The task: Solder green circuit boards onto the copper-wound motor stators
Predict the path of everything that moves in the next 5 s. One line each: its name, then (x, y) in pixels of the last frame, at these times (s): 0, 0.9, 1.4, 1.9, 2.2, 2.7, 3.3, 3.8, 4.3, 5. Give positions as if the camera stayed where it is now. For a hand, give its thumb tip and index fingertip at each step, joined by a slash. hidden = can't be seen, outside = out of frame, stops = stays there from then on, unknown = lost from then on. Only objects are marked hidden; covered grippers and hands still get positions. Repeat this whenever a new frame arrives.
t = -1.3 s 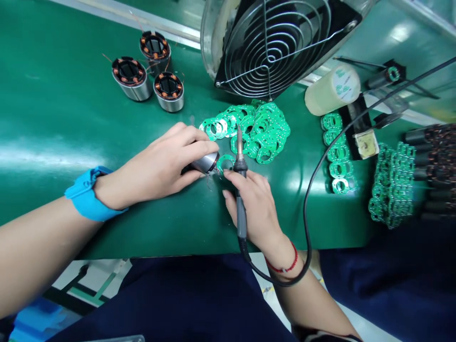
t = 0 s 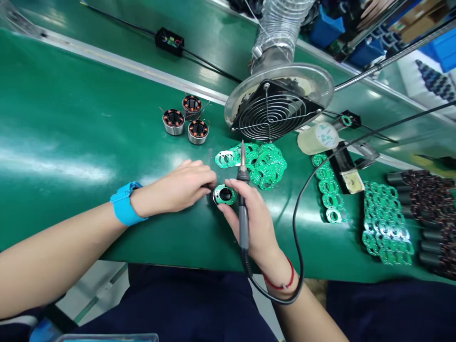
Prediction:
soldering iron: (244, 211) (280, 231) (291, 242) (286, 242) (248, 216) (246, 209) (259, 230) (294, 244) (248, 210) (256, 230)
copper-wound motor stator: (223, 198) (227, 198) (226, 196) (226, 197) (227, 196) (230, 193) stops
green ring circuit board: (225, 195) (226, 194) (226, 194) (226, 194) (228, 193) (231, 192) stops
left hand: (208, 185)/(208, 191) (222, 182)/(218, 187) (219, 182)/(218, 186) (215, 182)/(216, 186) (214, 183)/(215, 187) (211, 191)/(214, 191) (216, 185)/(215, 191) (213, 186)/(213, 191) (209, 193)/(214, 187) (221, 184)/(219, 190)
right hand: (222, 203)/(224, 180) (254, 211)/(258, 190) (260, 222)/(256, 208) (258, 223)/(263, 205) (229, 204)/(228, 180) (225, 200)/(230, 177) (238, 208)/(237, 191) (264, 225)/(253, 210) (228, 201)/(230, 173) (233, 208)/(235, 184)

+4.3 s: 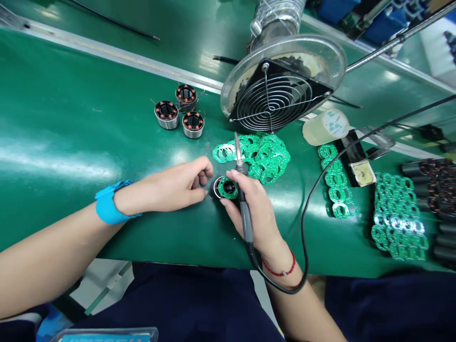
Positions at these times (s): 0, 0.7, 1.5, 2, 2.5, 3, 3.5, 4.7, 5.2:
soldering iron: (245, 207) (253, 228) (269, 223) (281, 210) (241, 201) (233, 192) (260, 219) (281, 244) (280, 244)
copper-wound motor stator: (225, 189) (224, 193) (225, 191) (204, 180) outside hidden hidden hidden hidden
green ring circuit board: (228, 187) (226, 190) (227, 188) (206, 176) outside hidden hidden hidden hidden
copper-wound motor stator: (167, 115) (167, 115) (167, 115) (167, 115) (163, 114) (181, 180) (208, 195) (207, 178) (208, 177)
left hand: (205, 189)/(210, 183) (217, 180)/(215, 186) (213, 177)/(212, 185) (192, 184)/(191, 187) (158, 135)/(157, 110) (188, 192)/(190, 169) (211, 207)/(213, 183) (204, 183)/(218, 171) (204, 183)/(220, 171)
right hand: (225, 197)/(226, 168) (230, 205)/(229, 180) (244, 206)/(254, 177) (263, 192)/(273, 174) (230, 192)/(228, 176) (218, 193)/(218, 172) (241, 205)/(245, 196) (252, 218)/(248, 214) (253, 220)/(249, 216)

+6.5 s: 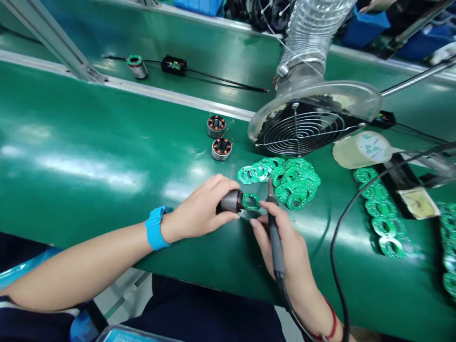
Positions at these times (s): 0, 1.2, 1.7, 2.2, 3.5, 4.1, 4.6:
soldering iron: (275, 239) (262, 236) (312, 269) (296, 255) (284, 258) (302, 262) (262, 230)
copper-wound motor stator: (229, 201) (238, 219) (238, 216) (239, 215) (241, 217) stops
green ring circuit board: (251, 201) (238, 212) (239, 211) (238, 211) (242, 211) stops
left hand: (234, 213)/(241, 194) (237, 204)/(234, 207) (228, 200)/(227, 204) (228, 199)/(227, 202) (228, 201)/(228, 209) (226, 201)/(227, 206) (229, 204)/(228, 211)
right hand: (254, 219)/(257, 203) (237, 223)/(237, 200) (279, 244)/(268, 222) (266, 230)/(267, 207) (259, 232)/(259, 211) (272, 236)/(272, 213) (236, 220)/(242, 194)

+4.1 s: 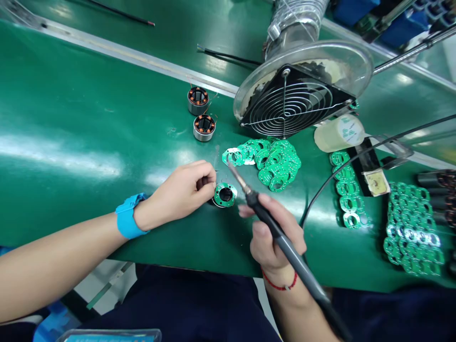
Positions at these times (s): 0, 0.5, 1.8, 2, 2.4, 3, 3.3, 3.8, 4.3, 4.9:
soldering iron: (281, 240) (244, 212) (292, 256) (291, 257) (253, 224) (285, 221) (284, 216) (262, 193) (239, 193) (247, 200)
copper-wound motor stator: (224, 197) (224, 197) (224, 198) (224, 197) (223, 197) (223, 199) (97, 114) outside hidden hidden
green ring circuit board: (225, 195) (228, 195) (226, 196) (226, 196) (224, 196) (225, 195) (95, 104) hidden hidden hidden
copper-wound motor stator: (204, 127) (204, 127) (204, 127) (204, 127) (204, 127) (204, 127) (204, 127) (204, 163) (205, 179) (207, 188)
green ring circuit board: hidden hidden hidden hidden hidden hidden hidden (253, 180) (230, 185) (238, 189)
left hand: (208, 184)/(209, 190) (211, 187)/(210, 194) (204, 190)/(203, 195) (204, 189)/(204, 195) (206, 190)/(204, 195) (217, 201)/(222, 196) (142, 139)/(139, 121) (206, 167)/(202, 158) (206, 188)/(215, 166) (207, 193)/(221, 182)
right hand: (254, 217)/(255, 193) (219, 203)/(225, 176) (261, 236)/(245, 220) (261, 235)/(243, 221) (230, 207)/(232, 185) (262, 199)/(272, 178) (264, 194)/(271, 180) (257, 191)/(254, 175) (231, 194)/(228, 173) (239, 198)/(235, 176)

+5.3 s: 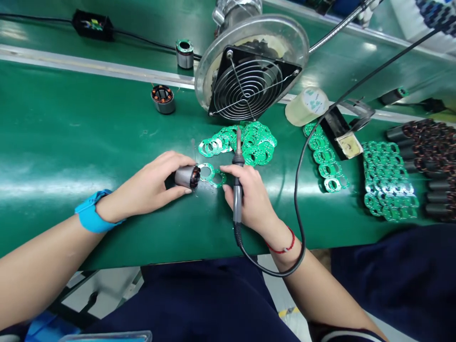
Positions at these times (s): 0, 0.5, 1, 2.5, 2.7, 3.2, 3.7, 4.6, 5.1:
soldering iron: (238, 190) (221, 174) (280, 207) (274, 211) (272, 214) (243, 204) (240, 189) (215, 202) (217, 213)
copper-wound motor stator: (186, 177) (164, 152) (189, 174) (190, 172) (190, 172) (190, 172) (188, 172) (189, 189) (187, 189)
green ring circuit board: (219, 179) (211, 171) (218, 177) (218, 177) (218, 177) (218, 177) (214, 171) (195, 187) (193, 186)
left hand: (192, 184)/(197, 167) (173, 162)/(167, 142) (192, 181)/(199, 167) (196, 180)/(199, 164) (196, 181)/(200, 165) (195, 180)/(201, 165) (197, 185)/(195, 165) (181, 177)/(182, 184) (189, 176)/(185, 183)
right hand: (226, 185)/(216, 169) (199, 175)/(207, 153) (248, 190)/(248, 187) (240, 197)/(242, 189) (239, 197)/(240, 191) (226, 189)/(218, 172) (221, 180)/(226, 159) (196, 197)/(188, 172) (201, 195)/(184, 177)

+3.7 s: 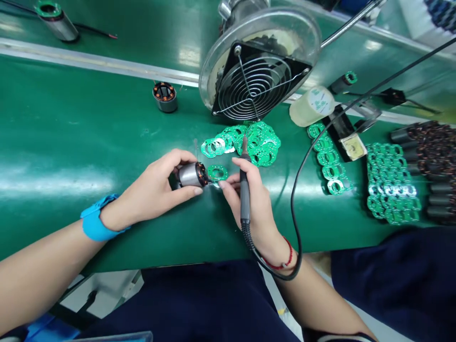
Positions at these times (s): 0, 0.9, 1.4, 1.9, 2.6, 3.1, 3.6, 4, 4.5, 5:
soldering iron: (244, 192) (218, 205) (221, 217) (220, 210) (218, 200) (212, 211) (265, 224) (244, 209) (228, 198) (222, 201)
copper-wound motor stator: (191, 175) (195, 191) (193, 192) (197, 192) (197, 187) (195, 189) (199, 188) (197, 187) (206, 183) (201, 190)
green ring circuit board: (217, 173) (198, 189) (196, 189) (199, 189) (201, 183) (198, 187) (201, 184) (200, 184) (206, 181) (204, 188)
left hand: (200, 187)/(198, 167) (183, 179)/(184, 187) (192, 179)/(188, 185) (187, 180)/(184, 185) (180, 190)/(187, 182) (194, 181)/(189, 183) (185, 180)/(186, 184) (186, 180)/(185, 185) (200, 192)/(192, 190) (198, 181)/(196, 188)
right hand: (224, 183)/(230, 161) (198, 199)/(191, 174) (204, 198)/(187, 180) unknown

